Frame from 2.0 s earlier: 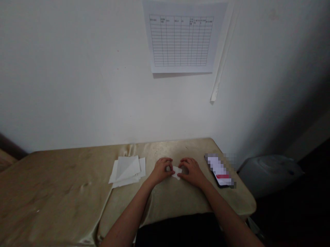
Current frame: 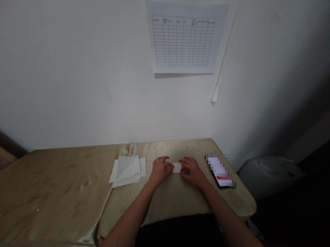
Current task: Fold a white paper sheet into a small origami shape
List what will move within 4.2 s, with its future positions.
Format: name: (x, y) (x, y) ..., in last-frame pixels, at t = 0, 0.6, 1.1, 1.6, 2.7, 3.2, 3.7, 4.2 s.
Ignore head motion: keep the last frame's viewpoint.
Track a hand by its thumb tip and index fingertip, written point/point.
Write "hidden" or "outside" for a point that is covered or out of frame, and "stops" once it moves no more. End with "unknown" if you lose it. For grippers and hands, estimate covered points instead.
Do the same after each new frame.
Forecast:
left hand: (172, 167)/(173, 166) (174, 171)/(176, 167) (175, 173)/(177, 167) (176, 173)/(176, 167) (176, 179)/(177, 169) stops

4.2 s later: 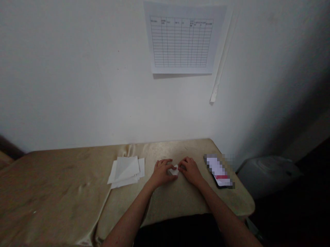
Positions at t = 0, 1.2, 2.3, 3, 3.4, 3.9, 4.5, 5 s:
left hand: (176, 179)/(176, 170) (175, 179)/(176, 169) (175, 179)/(178, 170) (176, 179)/(178, 169) (176, 178)/(178, 169) (176, 177)/(178, 169) (174, 172)/(178, 168) (174, 173)/(177, 168)

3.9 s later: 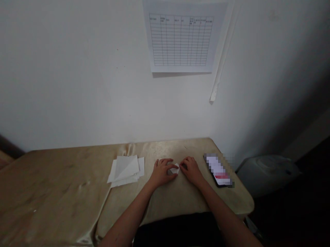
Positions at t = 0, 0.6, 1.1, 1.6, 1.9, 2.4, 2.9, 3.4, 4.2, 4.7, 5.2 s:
right hand: (181, 166)/(180, 166) (180, 168)/(180, 166) (179, 172)/(180, 166) (177, 177)/(180, 166) (181, 171)/(180, 167) (180, 167)/(180, 167) (182, 165)/(181, 165) (180, 166)/(180, 165) (179, 176)/(180, 167) (181, 172)/(179, 166) (178, 179)/(177, 169)

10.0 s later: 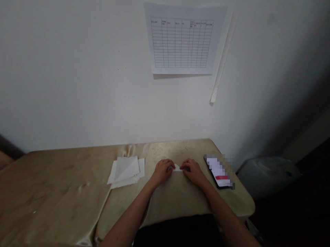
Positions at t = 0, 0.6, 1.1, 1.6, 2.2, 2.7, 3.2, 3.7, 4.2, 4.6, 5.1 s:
left hand: (171, 170)/(175, 169) (174, 173)/(177, 166) (174, 172)/(176, 169) (174, 172)/(177, 171) (176, 174)/(177, 173) (175, 173)/(177, 173) (175, 174)/(176, 172) (175, 173)/(176, 172) (175, 173)/(176, 172) (174, 174)/(176, 171) (175, 178)/(177, 172)
right hand: (185, 170)/(180, 169) (180, 171)/(181, 168) (183, 170)/(181, 168) (185, 170)/(180, 168) (182, 168)/(181, 166) (181, 169)/(181, 166) (180, 176)/(180, 166) (180, 172)/(180, 166) (181, 167)/(180, 166) (180, 173)/(180, 166) (179, 177)/(180, 166)

